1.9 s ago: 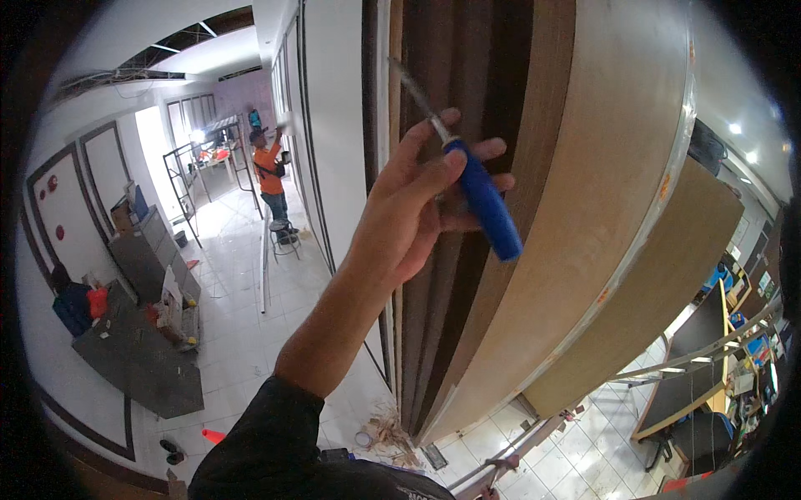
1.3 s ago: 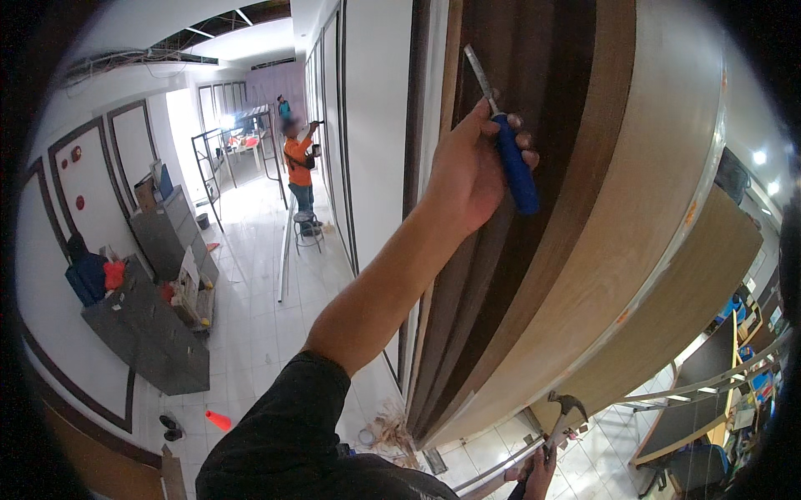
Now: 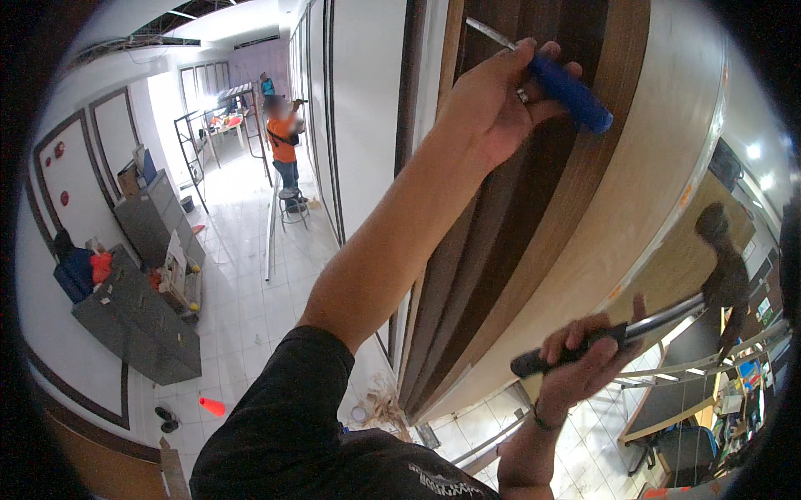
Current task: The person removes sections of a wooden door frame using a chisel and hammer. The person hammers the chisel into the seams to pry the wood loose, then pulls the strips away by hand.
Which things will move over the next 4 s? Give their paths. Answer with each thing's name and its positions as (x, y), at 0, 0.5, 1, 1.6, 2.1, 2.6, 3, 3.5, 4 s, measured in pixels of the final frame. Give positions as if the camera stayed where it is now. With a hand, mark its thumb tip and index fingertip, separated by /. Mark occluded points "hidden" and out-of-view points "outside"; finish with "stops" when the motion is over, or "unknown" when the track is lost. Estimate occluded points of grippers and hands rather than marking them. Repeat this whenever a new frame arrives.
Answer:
blue-handled chisel: (541, 66) (554, 55) (549, 53) (554, 47) (558, 50) (508, 68) (465, 87) (331, 232) (497, 213)
claw hammer: (651, 324) (623, 280) (621, 245) (618, 219) (672, 328) (646, 318) (585, 291) (574, 301) (572, 329)
left hand: (523, 46)/(537, 48) (527, 34)/(543, 40) (526, 31)/(540, 35) (528, 30)/(538, 33) (527, 27)/(539, 31) (500, 36)/(514, 47) (461, 53)/(470, 62) (302, 196)/(326, 178) (485, 198)/(500, 188)
right hand: (617, 345)/(632, 299) (613, 270)/(614, 244) (592, 266)/(592, 247) (592, 241)/(585, 233) (619, 282)/(614, 265) (609, 336)/(600, 302) (556, 313)/(548, 296) (547, 320)/(536, 300) (543, 346)/(537, 329)

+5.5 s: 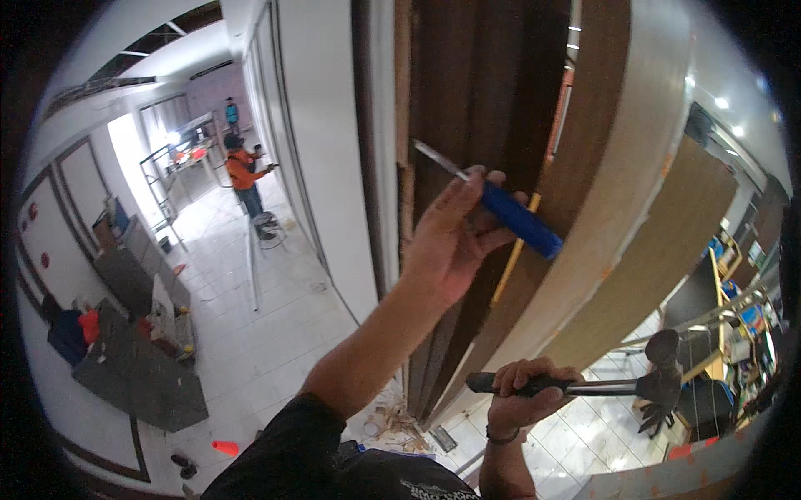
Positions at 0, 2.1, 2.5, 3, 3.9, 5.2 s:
blue-handled chisel: (488, 195) (480, 195) (479, 191) (488, 190) (451, 230) (404, 220)
claw hammer: (591, 387) (555, 368) (541, 327) (558, 341) (547, 353) (518, 385)
left hand: (468, 179)/(484, 174) (453, 162)/(469, 158) (446, 158)/(468, 155) (458, 172)/(494, 181) (429, 214)/(462, 228) (389, 240)/(410, 265)
right hand: (545, 376)/(534, 361) (517, 367)/(514, 349) (497, 346)/(505, 337) (528, 358)/(517, 342) (527, 372)/(513, 361) (494, 393)/(487, 389)

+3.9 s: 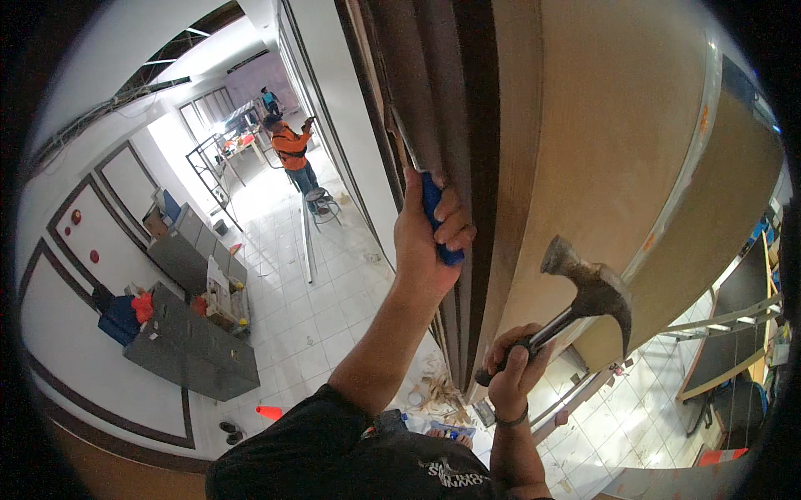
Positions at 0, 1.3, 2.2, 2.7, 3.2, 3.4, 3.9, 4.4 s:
blue-handled chisel: (428, 187) (399, 183) (418, 215) (420, 213) (426, 198) (440, 200) (441, 199) (450, 181)
claw hammer: (551, 329) (524, 362) (489, 342) (479, 346) (478, 349) (488, 353) (480, 358) (519, 369)
left hand: (405, 173)/(437, 184) (384, 203)/(407, 227) (418, 218)/(432, 226) (420, 217)/(438, 216) (425, 194)/(447, 191) (432, 194)/(460, 190) (427, 193)/(465, 188) (430, 169)/(470, 166)
right hand: (520, 347)/(515, 333) (492, 368)/(494, 362) (462, 361)/(469, 349) (455, 360)/(458, 349) (450, 361)/(458, 346) (460, 363)/(468, 346) (447, 374)/(459, 354) (468, 368)/(480, 344)

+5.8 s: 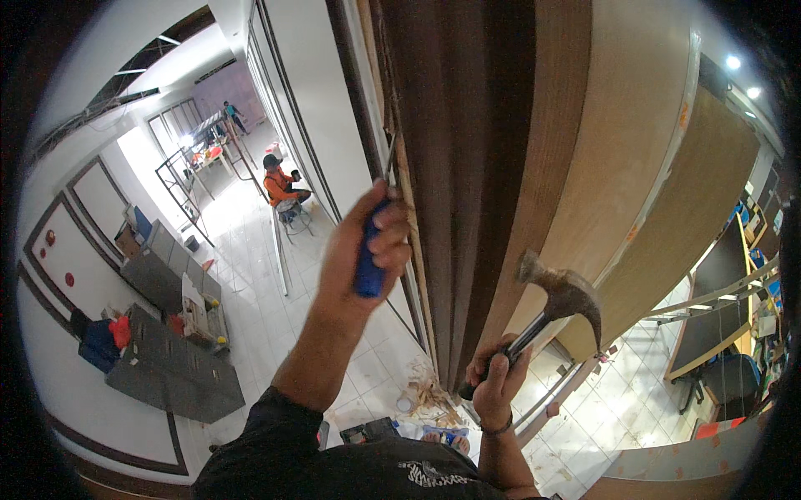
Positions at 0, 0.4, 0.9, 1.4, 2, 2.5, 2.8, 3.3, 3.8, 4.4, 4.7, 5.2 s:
blue-handled chisel: (380, 210) (424, 202) (380, 216) (397, 223) (436, 196) (450, 195) (446, 188) (466, 159) (462, 161) (350, 190) (412, 210) (440, 317)
claw hammer: (527, 335) (513, 336) (538, 345) (530, 335) (547, 340) (550, 344) (552, 341) (575, 319) (555, 307) (526, 343) (520, 359) (514, 366)
left hand: (375, 186)/(394, 191) (407, 181)/(430, 186) (365, 207)/(389, 212) (375, 221)/(401, 226) (425, 182)/(454, 187) (436, 174)/(465, 176) (429, 168)/(456, 171) (439, 131)/(463, 140) (431, 131)/(448, 142) (346, 168)/(358, 176) (390, 186)/(410, 197) (434, 290)/(442, 310)
right hand: (505, 352)/(498, 342) (493, 355)/(492, 343) (519, 357)/(505, 354) (504, 358)/(497, 344) (524, 359)/(512, 349) (523, 367)/(515, 344) (527, 364)/(519, 343) (540, 341)/(533, 328) (526, 336)/(523, 326) (508, 362)/(505, 356) (506, 381)/(506, 373) (499, 384)/(504, 378)

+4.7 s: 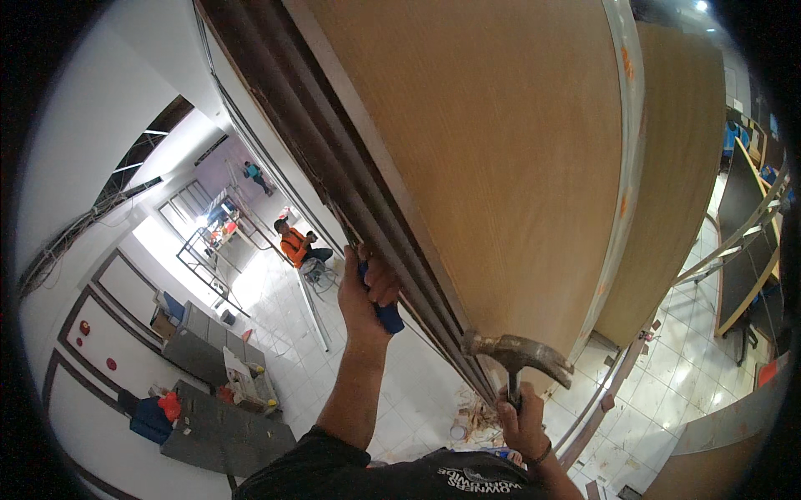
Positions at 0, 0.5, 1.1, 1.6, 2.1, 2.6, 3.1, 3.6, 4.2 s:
blue-handled chisel: (363, 267) (426, 352) (456, 402) (496, 431) (496, 430) (494, 445) (488, 434) (464, 410) (397, 316)
claw hammer: (513, 379) (515, 385) (494, 403) (522, 417) (521, 416) (520, 436) (507, 418) (491, 391) (496, 393)
left hand: (339, 251)/(356, 257) (414, 329)/(428, 345) (437, 393)/(450, 382) (355, 195)/(313, 164) (353, 200)/(323, 159) (340, 199)/(320, 163) (425, 392)/(429, 382) (465, 426)/(471, 406) (389, 334)/(405, 322)
right hand: (500, 403)/(503, 394) (500, 405)/(509, 397) (462, 435)/(479, 406) (487, 448)/(501, 434) (488, 446)/(509, 431) (487, 459)/(507, 445) (486, 450)/(499, 430) (470, 432)/(488, 413) (480, 421)/(493, 416)

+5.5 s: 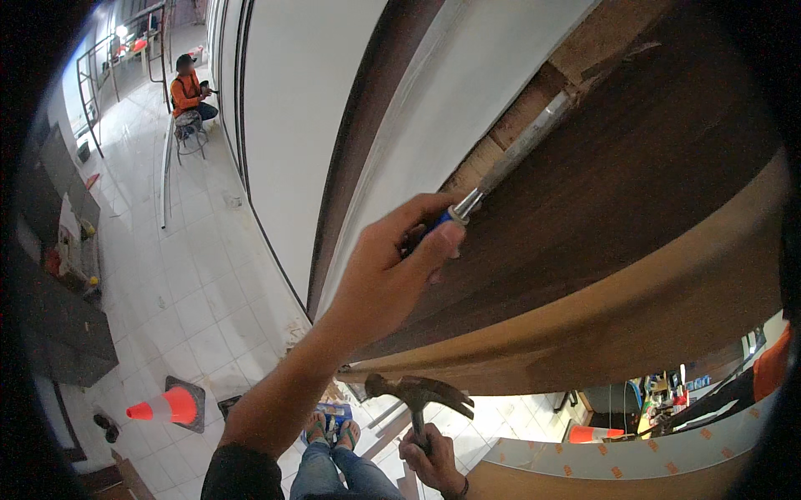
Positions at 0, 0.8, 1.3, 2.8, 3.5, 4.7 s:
blue-handled chisel: (482, 191) (427, 211) (413, 364) (528, 363) (541, 359) (420, 399)
claw hammer: (418, 420) (395, 421) (385, 437) (480, 440) (519, 456) (458, 378)
left hand: (460, 230)/(456, 207) (419, 251)/(427, 224) (413, 373)/(424, 337) (525, 372)/(533, 345) (550, 357)/(550, 339) (423, 357)/(453, 393)
right hand: (405, 443)/(409, 437) (399, 441)/(397, 436) (389, 457)/(389, 452) (455, 461)/(454, 431) (474, 458)/(492, 443) (425, 399)/(436, 381)

